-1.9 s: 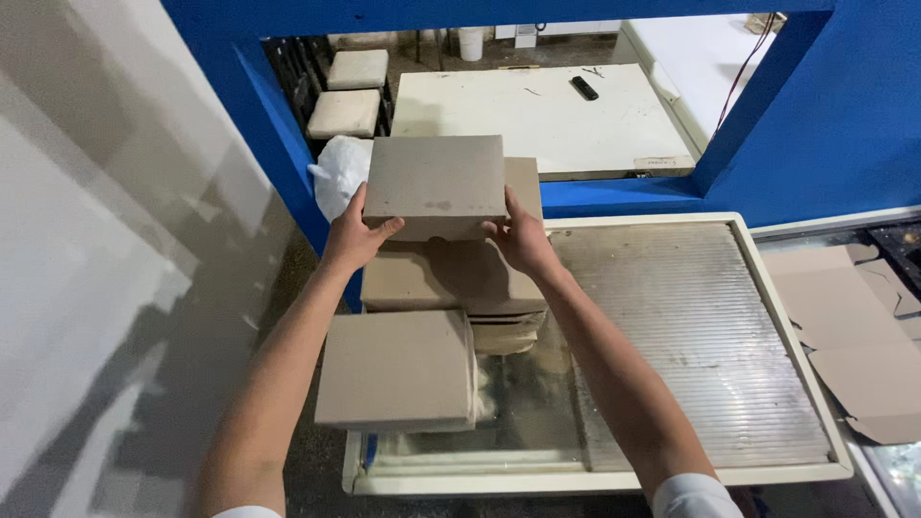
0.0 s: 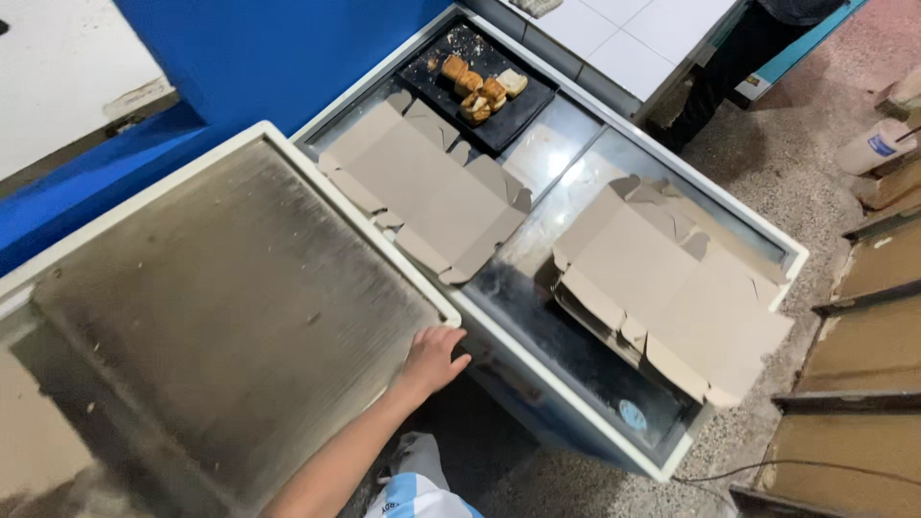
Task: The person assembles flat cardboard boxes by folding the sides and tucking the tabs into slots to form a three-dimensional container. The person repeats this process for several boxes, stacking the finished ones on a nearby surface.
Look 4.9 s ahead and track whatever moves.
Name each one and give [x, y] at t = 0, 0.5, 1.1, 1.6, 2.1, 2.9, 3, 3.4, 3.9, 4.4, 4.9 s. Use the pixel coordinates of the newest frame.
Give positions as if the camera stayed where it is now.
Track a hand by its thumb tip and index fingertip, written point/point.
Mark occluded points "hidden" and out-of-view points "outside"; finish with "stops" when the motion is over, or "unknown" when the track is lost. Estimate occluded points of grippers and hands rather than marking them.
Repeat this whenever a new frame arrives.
fold-up brown cardboard box: [424, 191] [426, 205] [427, 186] [471, 215] [532, 235] [382, 266] [346, 290] [278, 348] [257, 359] [249, 366] [243, 366]
left hand: [469, 357]/[464, 334] [454, 304]/[458, 289] [446, 266]/[456, 260] [505, 291]/[509, 286] [431, 264]/[440, 243] [321, 352]/[338, 337] [295, 394]/[311, 370] [281, 457]/[271, 424] [370, 374]/[364, 381] [350, 361]/[351, 363] [355, 373]/[351, 357]

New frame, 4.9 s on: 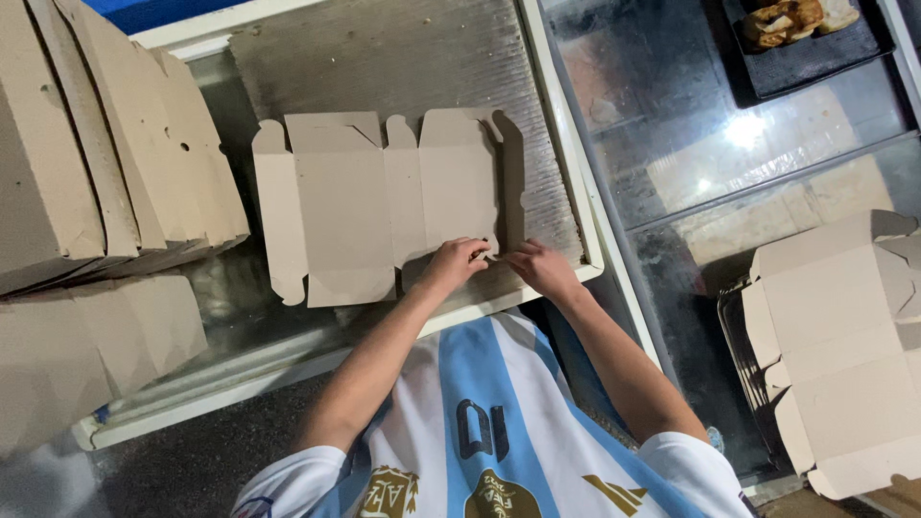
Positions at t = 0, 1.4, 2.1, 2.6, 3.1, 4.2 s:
fold-up brown cardboard box: [396, 204] [390, 205] [411, 228] [416, 233] [416, 237] [399, 224]
left hand: [488, 263]/[491, 246] [468, 144]/[467, 103] [461, 144]/[470, 145] [461, 144]/[470, 134] [443, 190]/[435, 178] [403, 299]/[401, 298]
right hand: [508, 266]/[507, 264] [504, 157]/[506, 125] [500, 144]/[497, 148] [501, 147]/[494, 142] [526, 164]/[522, 151] [428, 293]/[430, 293]

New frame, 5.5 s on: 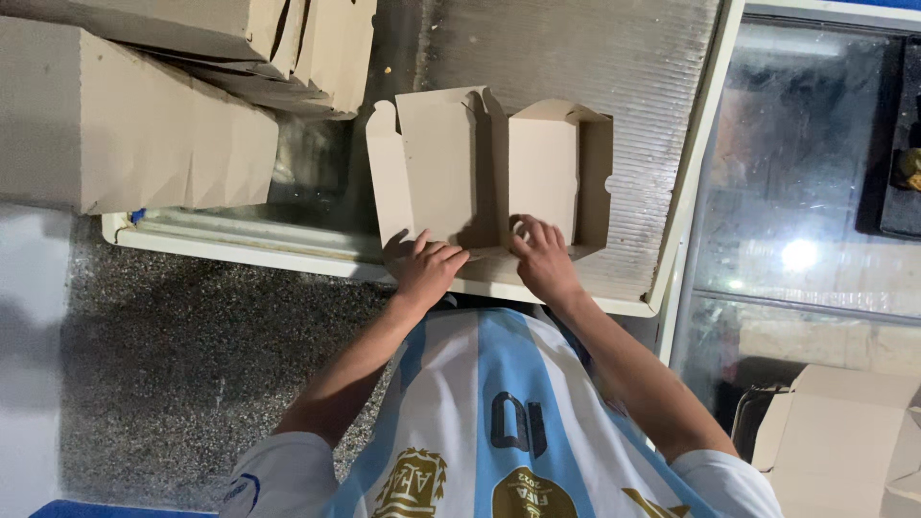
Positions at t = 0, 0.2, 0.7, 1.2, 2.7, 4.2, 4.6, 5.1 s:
fold-up brown cardboard box: [492, 176] [508, 182] [534, 204] [524, 213] [526, 223] [534, 236] [540, 236] [549, 237]
left hand: [456, 266]/[465, 254] [465, 264]/[473, 257] [517, 202]/[513, 181] [507, 130]/[514, 132] [434, 150]/[435, 136] [483, 159]/[486, 159] [464, 148]/[473, 127] [441, 283]/[440, 277]
right hand: [523, 261]/[513, 240] [537, 275]/[522, 254] [550, 213]/[561, 189] [554, 150]/[560, 143] [500, 154]/[496, 141] [508, 164]/[505, 155] [512, 174]/[518, 158] [473, 285]/[469, 277]

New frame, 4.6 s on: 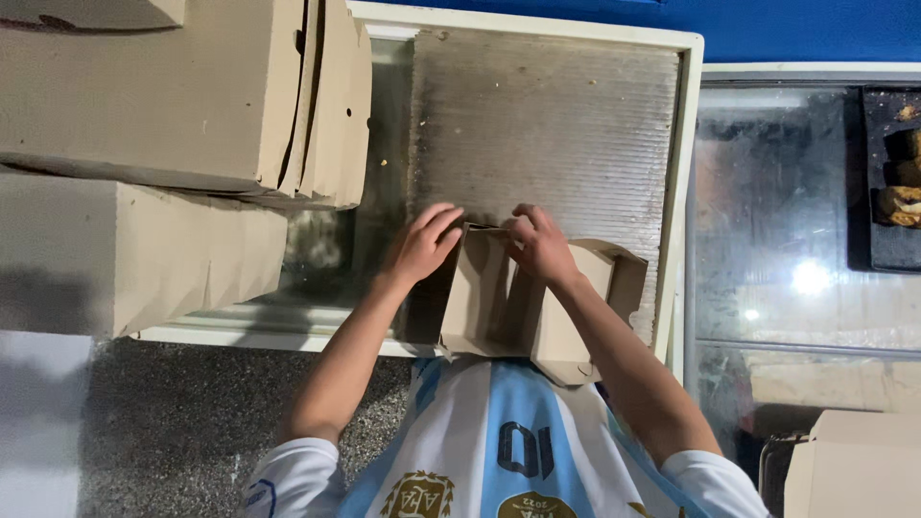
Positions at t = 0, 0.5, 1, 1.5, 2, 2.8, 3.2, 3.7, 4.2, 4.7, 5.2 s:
fold-up brown cardboard box: [537, 302] [546, 302] [549, 300] [552, 300] [563, 300] [571, 296] stops
left hand: [458, 227]/[465, 207] [447, 353]/[446, 347] [442, 323]/[435, 327] [434, 311]/[434, 312] [455, 329]/[462, 333] [465, 324]/[462, 331] [470, 327]/[469, 331] [474, 333]/[470, 331] [473, 332]/[469, 332] [479, 333]/[476, 332] [467, 315]/[464, 316]
right hand: [505, 244]/[509, 230] [477, 353]/[473, 346] [492, 341]/[485, 338] [496, 336]/[489, 336] [497, 339]/[494, 342] [499, 343]/[498, 346] [499, 345]/[502, 350] [499, 347]/[507, 355] [502, 347]/[510, 355] [503, 345]/[509, 352] [515, 331]/[511, 319]

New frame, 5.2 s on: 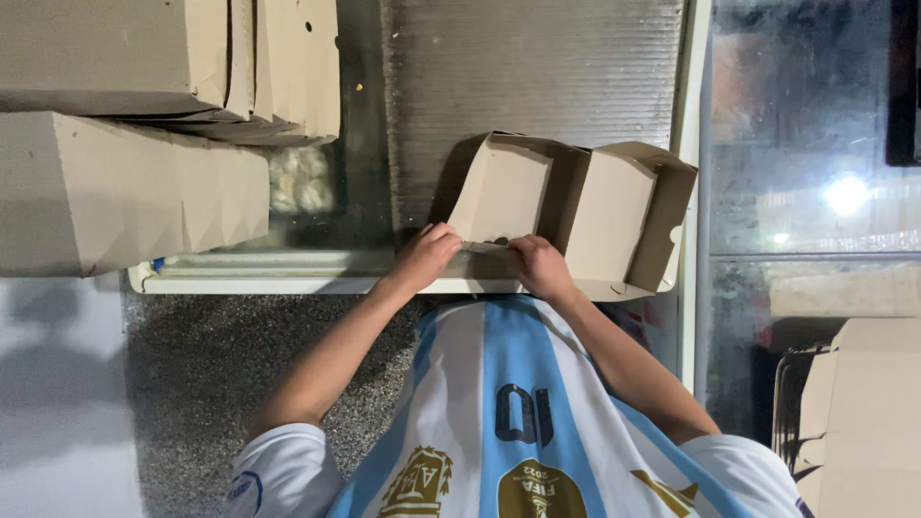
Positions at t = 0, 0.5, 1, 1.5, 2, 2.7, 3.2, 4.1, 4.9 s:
fold-up brown cardboard box: [573, 214] [572, 213] [576, 210] [577, 213] [584, 209] [592, 206] [543, 214] [530, 325] [394, 354]
left hand: [461, 245]/[459, 247] [467, 248]/[465, 249] [476, 249]/[478, 248] [488, 257]/[488, 241] [489, 242]/[466, 213] [507, 236]/[489, 222] [504, 234]/[499, 234] [504, 369]/[457, 293] [346, 382]/[328, 309]
right hand: [512, 258]/[508, 246] [508, 246]/[507, 241] [509, 250]/[507, 243] [507, 251]/[507, 248] [632, 251]/[660, 238] [679, 278]/[703, 266] [552, 286]/[593, 243] [564, 335]/[580, 265] [432, 362]/[438, 303]

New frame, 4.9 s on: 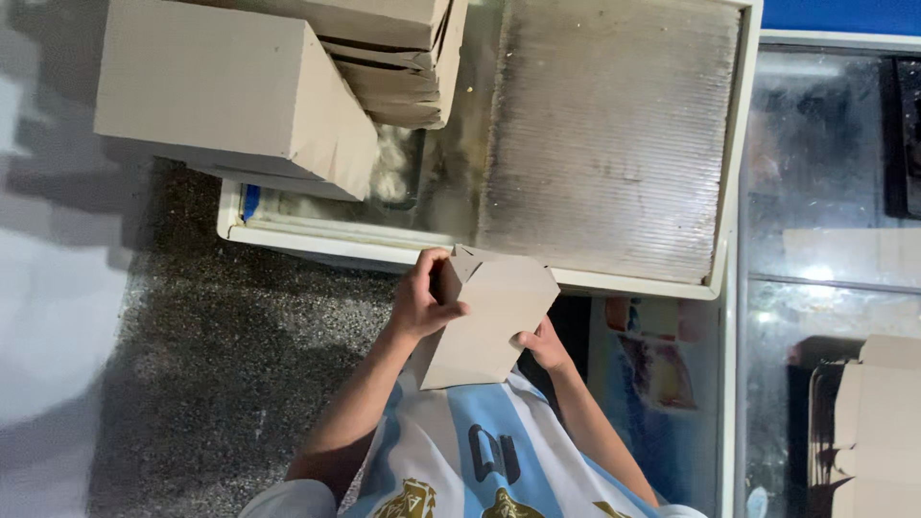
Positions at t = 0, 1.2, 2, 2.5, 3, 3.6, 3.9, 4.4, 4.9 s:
fold-up brown cardboard box: [486, 317] [423, 292] [496, 221] [426, 124] [217, 28] outside stops
left hand: [470, 316]/[447, 258] [368, 276]/[350, 237] [407, 238]/[392, 233] [311, 196]/[296, 164] [62, 69]/[61, 31] outside outside outside [127, 142]/[120, 113]
right hand: [510, 337]/[512, 289] [461, 285]/[478, 230] [566, 224]/[575, 186] [507, 211]/[539, 107] [308, 126]/[333, 21] [351, 20]/outside [344, 17]/outside [352, 79]/[384, 30] [312, 179]/[326, 145]

